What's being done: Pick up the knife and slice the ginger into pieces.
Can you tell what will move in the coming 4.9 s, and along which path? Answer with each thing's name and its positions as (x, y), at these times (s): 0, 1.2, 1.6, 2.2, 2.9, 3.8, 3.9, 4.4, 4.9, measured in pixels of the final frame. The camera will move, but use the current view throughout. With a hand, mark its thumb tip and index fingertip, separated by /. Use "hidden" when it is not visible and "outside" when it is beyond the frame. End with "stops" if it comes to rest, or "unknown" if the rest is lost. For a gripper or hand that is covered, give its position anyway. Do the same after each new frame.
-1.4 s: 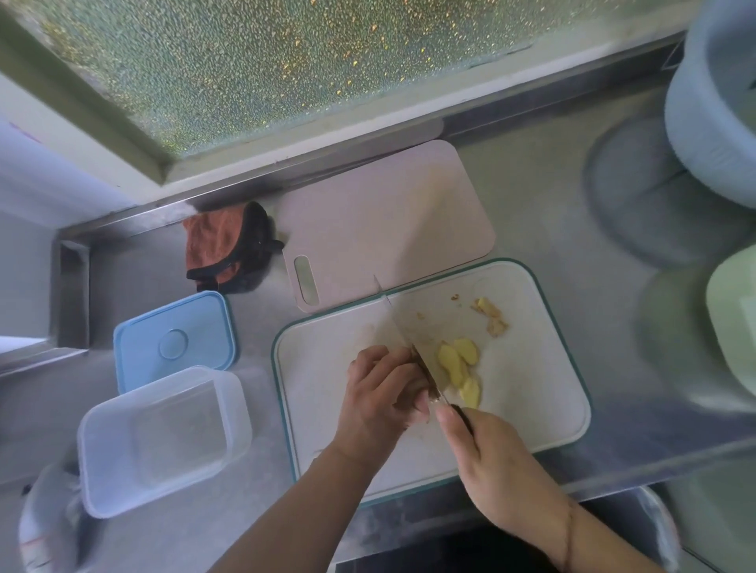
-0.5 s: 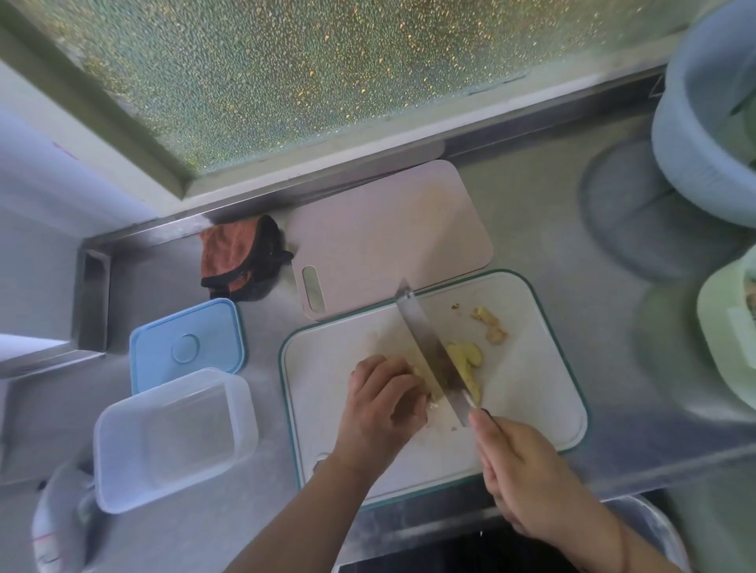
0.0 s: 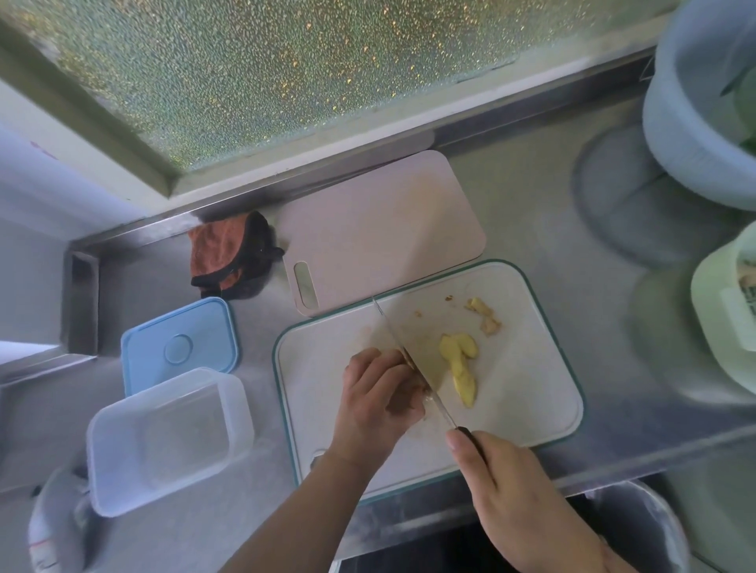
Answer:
cleaver knife with black handle: (426, 385) (421, 374) (428, 383) (424, 363) (426, 386) (416, 367) (421, 373) (424, 378) (414, 355)
right hand: (461, 435)/(471, 476) (457, 419)/(452, 457) (469, 442)/(455, 460) (449, 398)/(459, 446) (473, 437)/(461, 464) (445, 402)/(443, 453) (450, 417)/(444, 455) (446, 420)/(441, 455) (427, 381)/(432, 426)

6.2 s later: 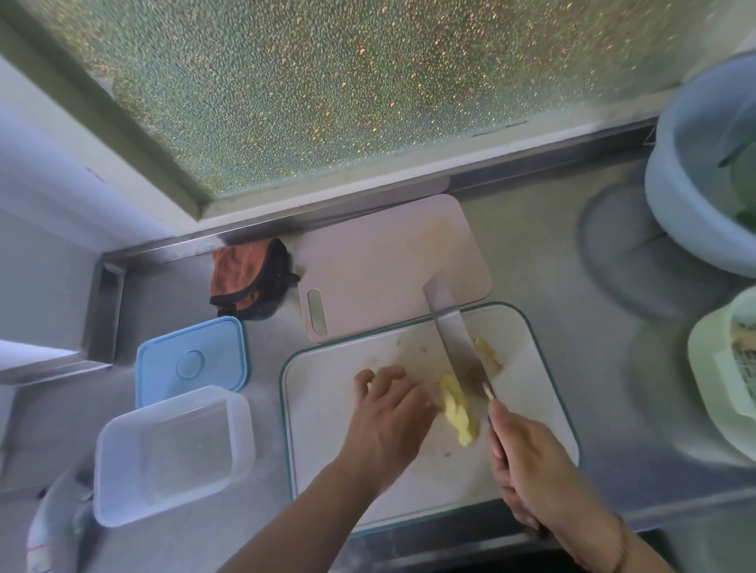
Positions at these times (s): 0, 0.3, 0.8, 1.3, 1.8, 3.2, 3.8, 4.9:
cleaver knife with black handle: (468, 364) (510, 350) (464, 374) (442, 415) (431, 419) (426, 417) (417, 400) (422, 408)
piece of ginger root: hidden hidden (404, 411) (397, 420) (405, 430) (409, 425) (408, 422) (414, 416)
left hand: (436, 403)/(434, 394) (461, 332)/(461, 322) (404, 377)/(394, 353) (413, 433)/(401, 407) (426, 423)/(419, 407) stops
right hand: (492, 400)/(502, 452) (529, 380)/(537, 432) (494, 417)/(502, 474) (465, 450)/(480, 508) (463, 461)/(464, 498) (466, 466)/(463, 500) (449, 441)/(447, 484) (466, 464)/(461, 494)

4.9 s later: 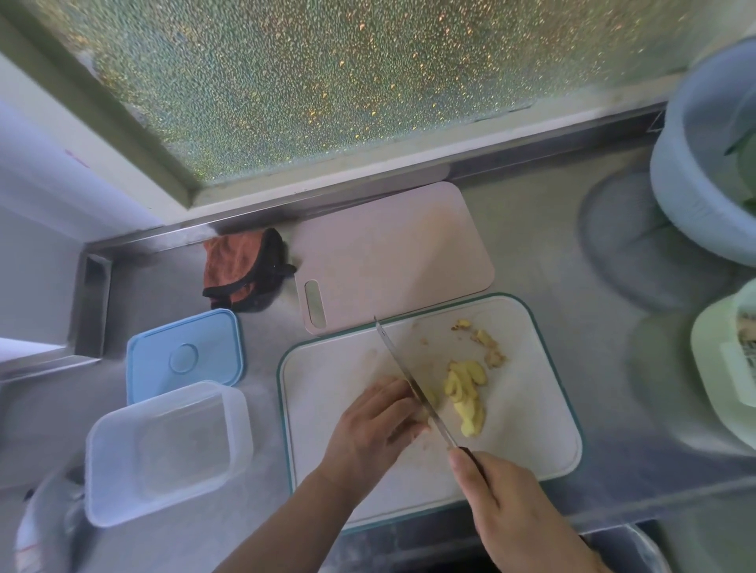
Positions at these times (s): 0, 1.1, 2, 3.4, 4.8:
right hand: (474, 462)/(466, 489) (457, 449)/(458, 486) (446, 442)/(459, 487) (440, 442)/(453, 483) (458, 438)/(476, 474)

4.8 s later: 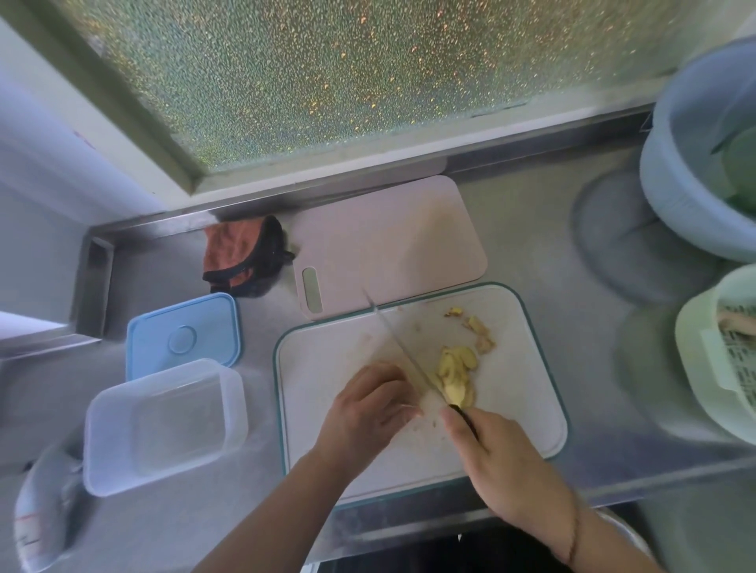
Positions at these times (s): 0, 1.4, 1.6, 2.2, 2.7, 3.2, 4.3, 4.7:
cleaver knife with black handle: (422, 375) (434, 388) (425, 389) (421, 398) (421, 396) (420, 395) (414, 382) (437, 377)
left hand: (416, 396)/(408, 386) (402, 421)/(399, 408) (414, 410)/(411, 398) (410, 397)/(409, 387) (408, 396)/(412, 385) (410, 396)/(412, 389) stops
right hand: (446, 412)/(463, 450) (463, 425)/(480, 473) (451, 426)/(472, 472) (458, 443)/(465, 480) (459, 439)/(463, 476) (458, 430)/(445, 468) (430, 417)/(446, 463) (461, 408)/(479, 459)

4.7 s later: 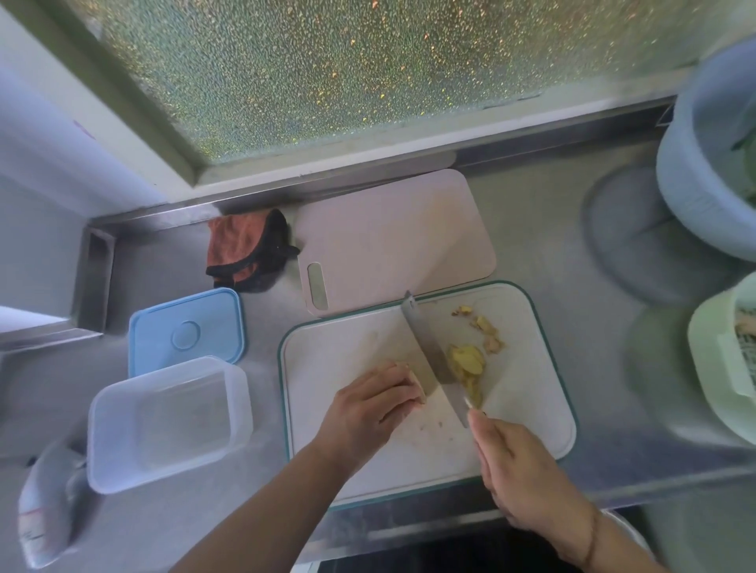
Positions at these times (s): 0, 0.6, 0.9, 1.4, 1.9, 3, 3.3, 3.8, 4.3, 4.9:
cleaver knife with black handle: (446, 378) (429, 402) (428, 400) (426, 396) (425, 399) (420, 379) (417, 374) (418, 379) (407, 361) (447, 361)
right hand: (471, 411)/(488, 463) (462, 448)/(472, 488) (463, 444)/(467, 484) (456, 436)/(464, 481) (454, 437)/(453, 477) (435, 412)/(455, 455) (428, 405)/(447, 449) (436, 416)/(457, 461) (422, 392)/(432, 434) (482, 405)/(503, 450)

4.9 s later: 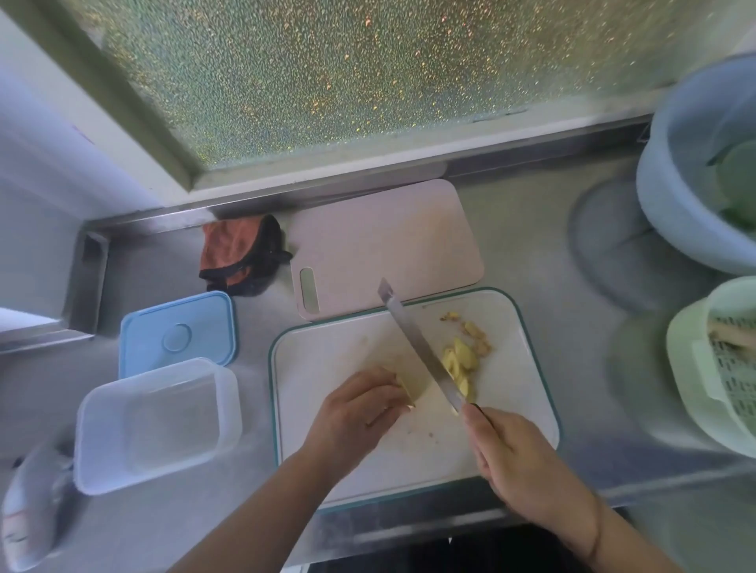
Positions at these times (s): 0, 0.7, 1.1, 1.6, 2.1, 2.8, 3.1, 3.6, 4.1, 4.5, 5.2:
cleaver knife with black handle: (432, 364) (460, 410) (449, 423) (443, 391) (412, 395) (412, 402) (411, 400) (408, 398) (397, 381) (394, 366) (392, 368)
left hand: (402, 400)/(403, 392) (459, 380)/(450, 368) (449, 340)/(461, 340) (343, 332)/(342, 326) (403, 401)/(400, 393) stops
right hand: (465, 406)/(485, 451) (477, 449)/(515, 453) (475, 456)/(511, 473) (469, 438)/(492, 480) (437, 427)/(459, 473) (446, 447)/(462, 485) (448, 441)/(455, 482) (439, 438)/(448, 480) (424, 416)/(442, 462) (417, 404)/(437, 449) (409, 405)/(425, 448)

